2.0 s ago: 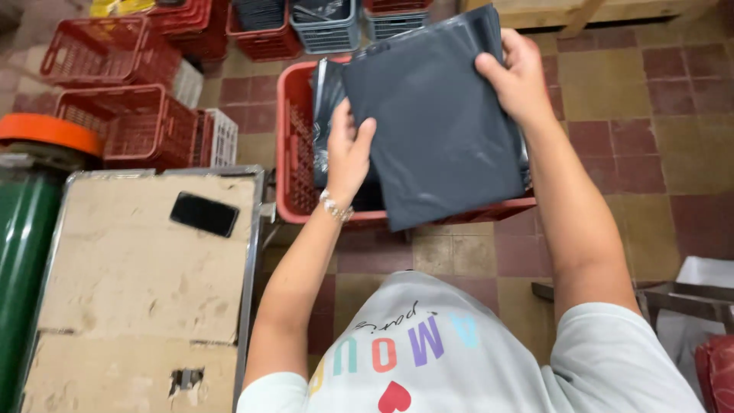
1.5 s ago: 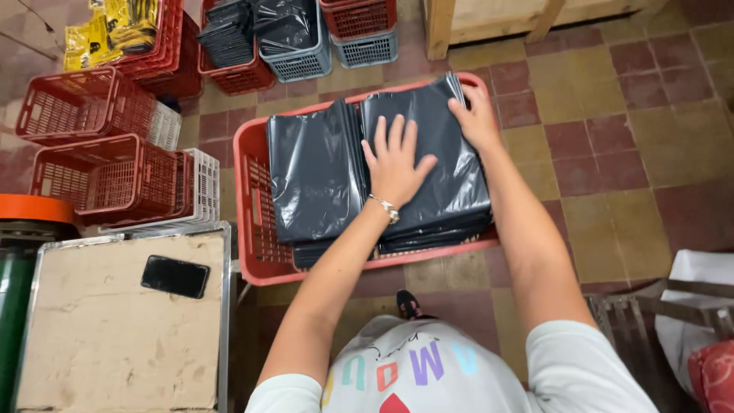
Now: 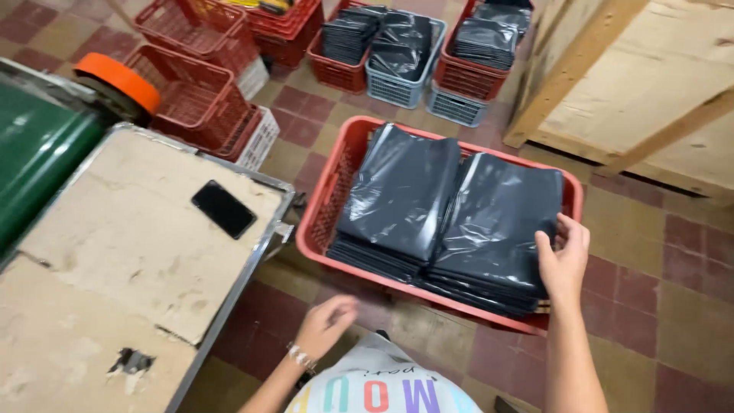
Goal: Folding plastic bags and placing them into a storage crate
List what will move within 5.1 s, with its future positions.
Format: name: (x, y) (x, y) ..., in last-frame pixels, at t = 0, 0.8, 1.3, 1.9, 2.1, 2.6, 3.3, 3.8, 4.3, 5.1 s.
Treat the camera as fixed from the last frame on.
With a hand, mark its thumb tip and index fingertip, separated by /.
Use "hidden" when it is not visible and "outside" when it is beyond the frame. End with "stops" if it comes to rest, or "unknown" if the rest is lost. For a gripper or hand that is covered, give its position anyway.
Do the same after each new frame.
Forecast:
left hand: (355, 315)/(361, 304) outside outside outside outside outside outside outside outside outside
right hand: (539, 232)/(555, 213) (106, 358)/(106, 335) (120, 337)/(123, 298) (123, 337)/(124, 299) (117, 340)/(115, 302) (117, 338)/(116, 301) (123, 335)/(116, 301) (63, 319)/(35, 279) (114, 327)/(123, 327) (109, 291)/(94, 272)

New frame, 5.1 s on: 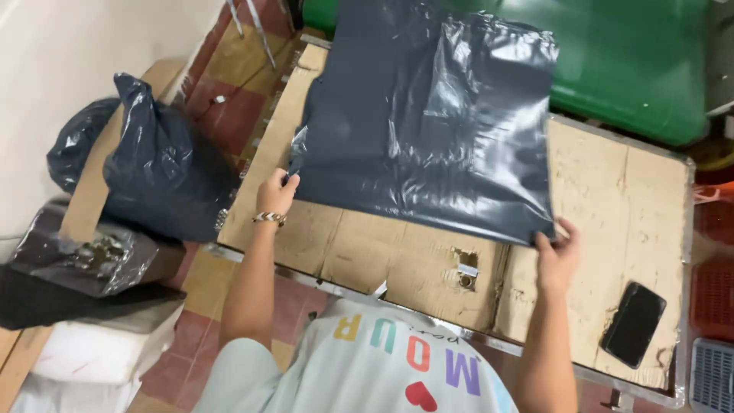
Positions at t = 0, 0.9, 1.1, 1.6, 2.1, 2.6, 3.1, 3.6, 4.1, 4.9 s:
black plastic bag: (427, 120) (425, 157) (427, 162) (428, 167) (435, 169) (430, 179) (420, 190) (416, 196) (429, 184) (422, 204)
left hand: (299, 176)/(292, 181) (360, 218)/(347, 184) (398, 208)/(400, 179) (391, 122)/(384, 95) (430, 141)/(435, 114) (371, 121)/(371, 93) (353, 97)/(352, 82) (355, 105)/(368, 92) (335, 124)/(335, 130) (385, 210)/(377, 177)
right hand: (536, 234)/(555, 219) (473, 247)/(495, 229) (440, 227)/(452, 200) (479, 141)/(499, 120) (532, 100)/(546, 92) (532, 152)/(533, 145) (528, 140)/(523, 125) (513, 149)/(514, 131) (571, 202)/(570, 205) (450, 235)/(471, 208)

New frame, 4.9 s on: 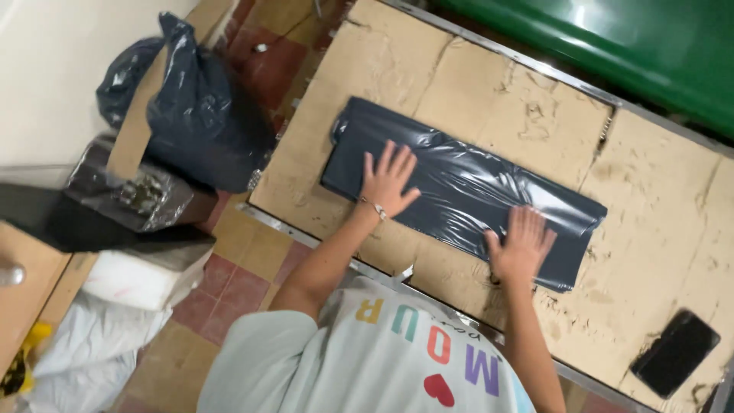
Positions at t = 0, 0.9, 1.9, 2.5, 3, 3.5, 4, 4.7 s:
black plastic bag: (461, 193) (465, 192) (505, 223) (508, 219) (511, 219) (521, 212) (518, 211) (498, 213)
left hand: (420, 192)/(417, 157) (367, 210)/(377, 179) (444, 192)/(429, 194) (527, 173)/(551, 160) (531, 171)/(539, 167) (533, 165)/(539, 160) (529, 164)/(536, 158) (522, 165)/(528, 148)
right hand: (486, 229)/(514, 203) (480, 228)/(500, 203) (502, 266)/(492, 264) (557, 229)/(600, 215) (566, 215)/(586, 206) (569, 180)/(567, 170) (553, 184)/(555, 187) (546, 195)/(566, 199)

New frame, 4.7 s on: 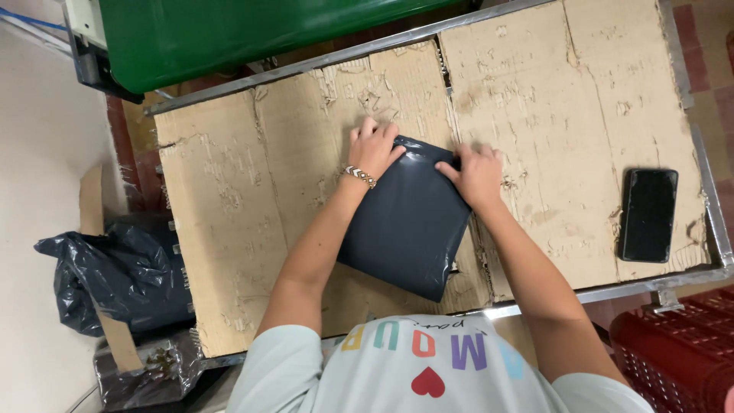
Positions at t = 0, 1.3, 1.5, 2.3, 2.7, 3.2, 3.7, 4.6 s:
black plastic bag: (406, 218) (552, 317) outside outside outside outside outside hidden
left hand: (402, 150)/(393, 135) (500, 284)/(504, 253) (677, 331)/(655, 278) outside outside outside (493, 349)/(494, 337) (315, 259)/(318, 256)
right hand: (437, 167)/(458, 155) (580, 316)/(604, 296) outside outside outside outside (588, 325)/(601, 308) (454, 214)/(478, 186)

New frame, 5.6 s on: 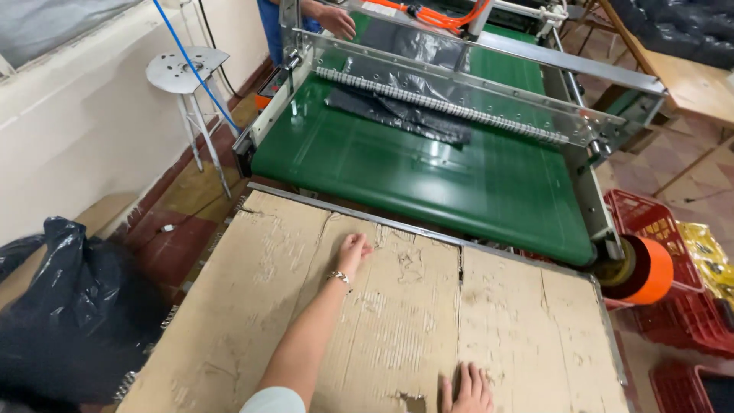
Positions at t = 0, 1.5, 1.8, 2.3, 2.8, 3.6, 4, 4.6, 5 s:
black plastic bag: (404, 86) (347, 260) (349, 253) (344, 254) (353, 301) (350, 305) (346, 306) (352, 305) (343, 317)
left hand: (365, 234)/(364, 238) (287, 391)/(298, 396) (296, 369)/(310, 369) (281, 351)/(305, 358) outside (235, 346)/(221, 337) (256, 291)/(256, 287) (260, 267)/(262, 267) (269, 310)/(273, 302)
right hand: (445, 378)/(465, 361) (451, 354)/(450, 344) (448, 337)/(442, 339) (458, 322)/(436, 308) (437, 383)/(449, 370) (331, 284)/(334, 297) (344, 288)/(342, 295) (355, 287)/(356, 293) (360, 285)/(357, 285)

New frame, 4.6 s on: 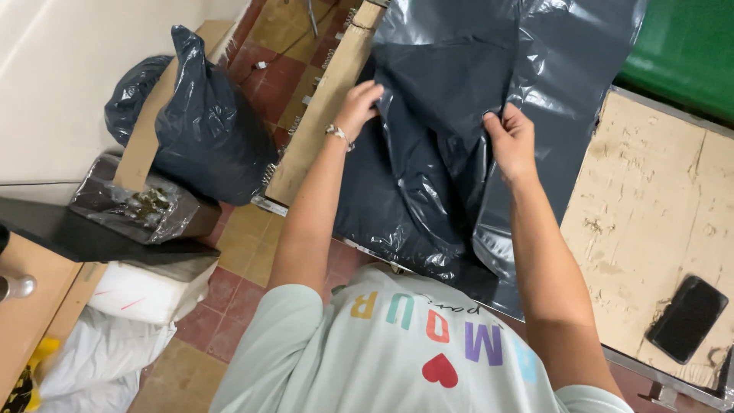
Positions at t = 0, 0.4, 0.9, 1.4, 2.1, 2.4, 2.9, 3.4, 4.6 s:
black plastic bag: (476, 138) (470, 145) (467, 148) (454, 170) (445, 163) (449, 165) (453, 153) (444, 156) (480, 204)
left hand: (381, 90)/(381, 91) (392, 132)/(394, 125) (334, 170)/(325, 142) (349, 142)/(339, 148) (339, 144)/(328, 148) (335, 168)/(326, 170) (323, 180)/(310, 166) (320, 168)/(309, 165) (294, 146)/(302, 143)
right hand: (489, 115)/(489, 121) (502, 109)/(498, 109) (395, 173)/(399, 159) (350, 257)/(343, 241) (529, 228)/(512, 227) (532, 248)/(537, 249) (511, 251)/(550, 252) (508, 220)/(525, 217) outside

